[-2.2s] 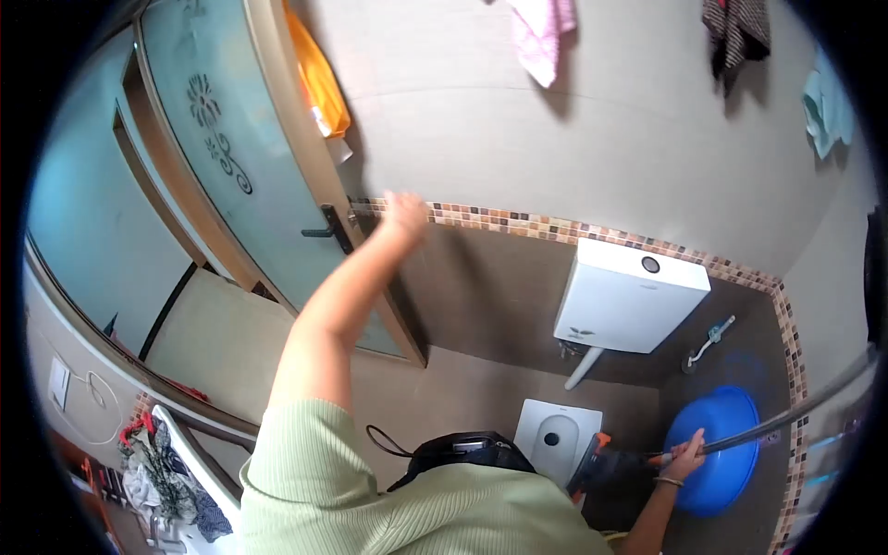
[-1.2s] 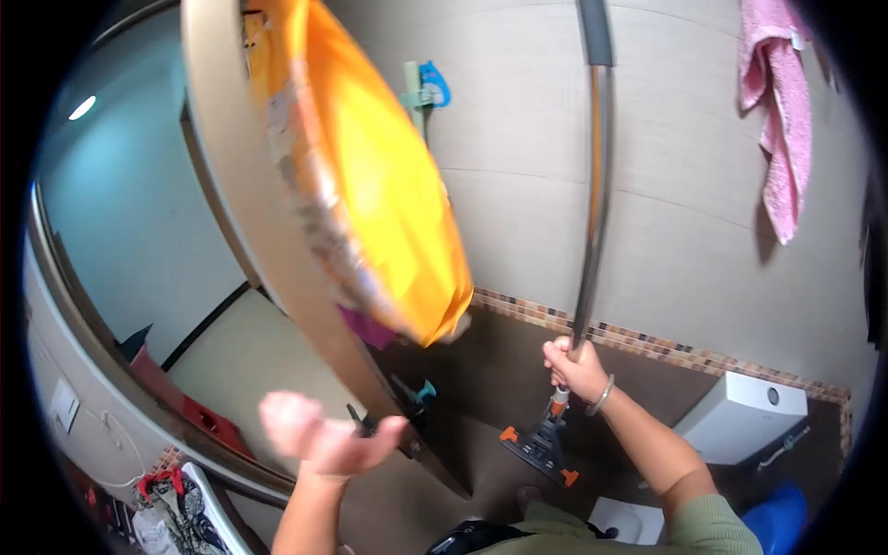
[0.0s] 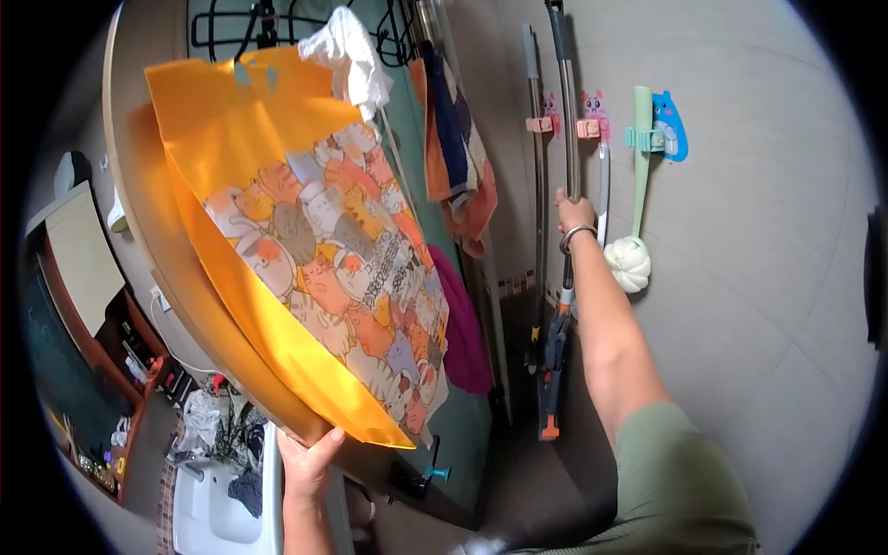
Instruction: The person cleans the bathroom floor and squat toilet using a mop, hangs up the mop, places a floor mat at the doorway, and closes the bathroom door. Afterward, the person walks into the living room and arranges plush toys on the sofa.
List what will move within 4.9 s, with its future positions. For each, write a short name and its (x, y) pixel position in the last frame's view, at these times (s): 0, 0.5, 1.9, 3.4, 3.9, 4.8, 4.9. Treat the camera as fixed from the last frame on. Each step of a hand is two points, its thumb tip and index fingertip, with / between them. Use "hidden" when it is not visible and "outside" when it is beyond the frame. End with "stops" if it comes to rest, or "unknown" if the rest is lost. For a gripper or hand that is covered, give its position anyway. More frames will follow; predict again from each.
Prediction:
frosted glass door: (361, 264) (307, 341) (428, 256) stops
dark cartoon-print floor mat: (273, 268) (273, 268) (273, 268) (273, 268) (261, 239) (339, 252) (354, 261)
left hand: (344, 433)/(313, 388) (373, 445)/(348, 407) outside (245, 284)/(253, 298) (240, 238)/(238, 242) (355, 222)/(355, 229) (379, 234)/(379, 241)
right hand: (559, 188)/(558, 208) (552, 230)/(570, 234) (575, 498)/(583, 494) (309, 247)/(307, 237) (295, 251)/(280, 244) (323, 202)/(315, 206) (332, 205)/(327, 209)

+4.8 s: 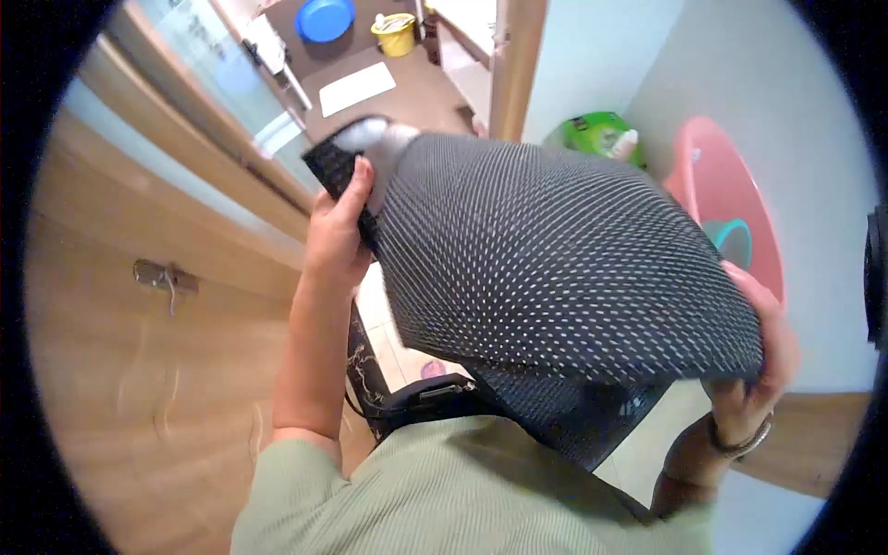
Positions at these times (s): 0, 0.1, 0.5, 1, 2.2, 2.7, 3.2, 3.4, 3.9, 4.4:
dark cartoon-print floor mat: (555, 277) (515, 299) (445, 318) (452, 313) (460, 298) stops
left hand: (367, 161)/(378, 154) (328, 223)/(341, 219) (336, 293)/(337, 299) (329, 290)/(314, 276) (113, 156)/(74, 182) (113, 169)/(77, 195) (102, 231)/(71, 263) (100, 234)/(70, 269) (106, 229)/(72, 249) (136, 298)/(95, 300)
right hand: (730, 341)/(742, 268) (651, 348)/(653, 286) (498, 297)/(497, 293) (518, 258)/(528, 252) (461, 361)/(462, 356) (488, 404)/(493, 402) (470, 406)/(473, 402) (492, 413)/(495, 409) (493, 399)/(495, 395) (405, 357)/(406, 352)

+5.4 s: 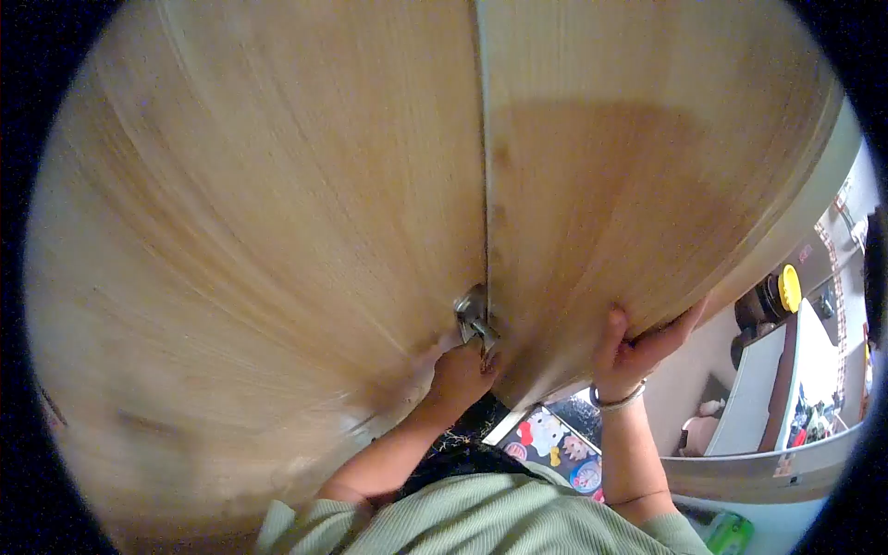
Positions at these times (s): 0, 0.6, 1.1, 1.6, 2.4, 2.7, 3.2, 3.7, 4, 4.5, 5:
left hand: (500, 355)/(481, 351) (508, 366)/(488, 362) (506, 358)/(491, 337) (473, 318)/(472, 300) outside unknown
right hand: (621, 310)/(705, 282) (599, 318)/(686, 282) outside outside outside outside outside unknown

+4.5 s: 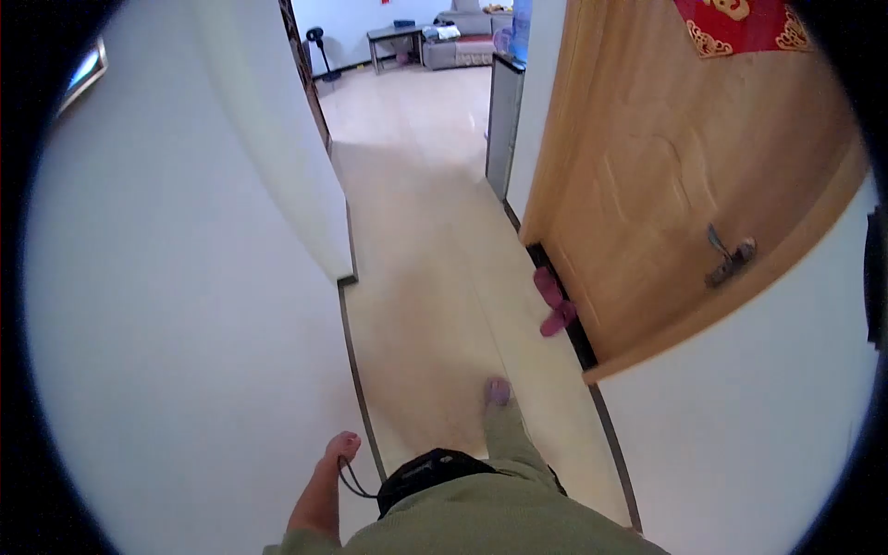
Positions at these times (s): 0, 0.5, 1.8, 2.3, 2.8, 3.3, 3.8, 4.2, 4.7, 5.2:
left hand: (358, 440)/(357, 445) (375, 400)/(378, 407) unknown
right hand: (614, 528)/(616, 530) (520, 222)/(525, 224) unknown

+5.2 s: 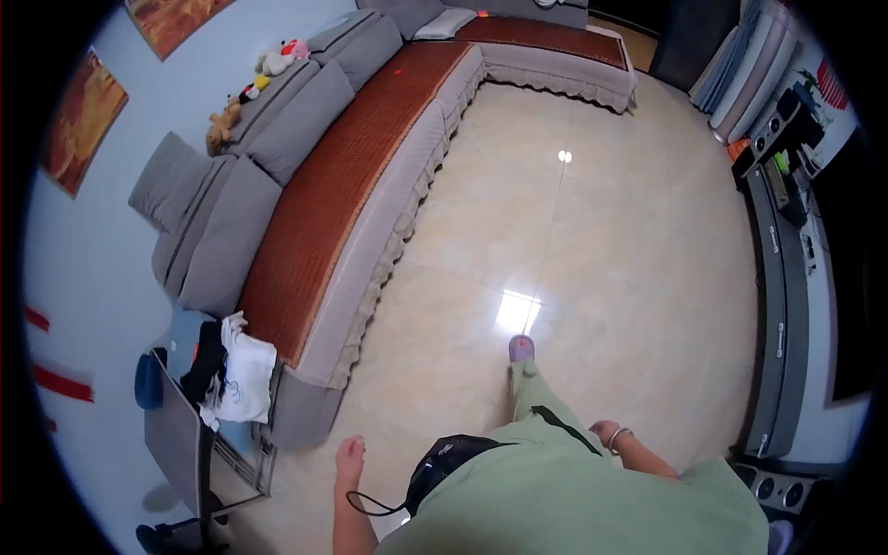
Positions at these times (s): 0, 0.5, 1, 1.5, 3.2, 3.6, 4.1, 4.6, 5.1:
left hand: (362, 444)/(364, 443) (420, 380)/(420, 383) (412, 244)/(412, 252) (422, 139)/(420, 145) (417, 188)/(420, 199) (290, 131)/(298, 142) (218, 103)/(217, 118) (228, 116)/(217, 131) (231, 114)/(220, 114)
right hand: (592, 433)/(590, 431) (619, 291)/(620, 293) (587, 236)/(589, 241) (564, 198)/(562, 202) (402, 87)/(402, 89) (323, 68)/(322, 74) (259, 72)/(255, 72) (246, 92)/(244, 92) (236, 95)/(241, 91)

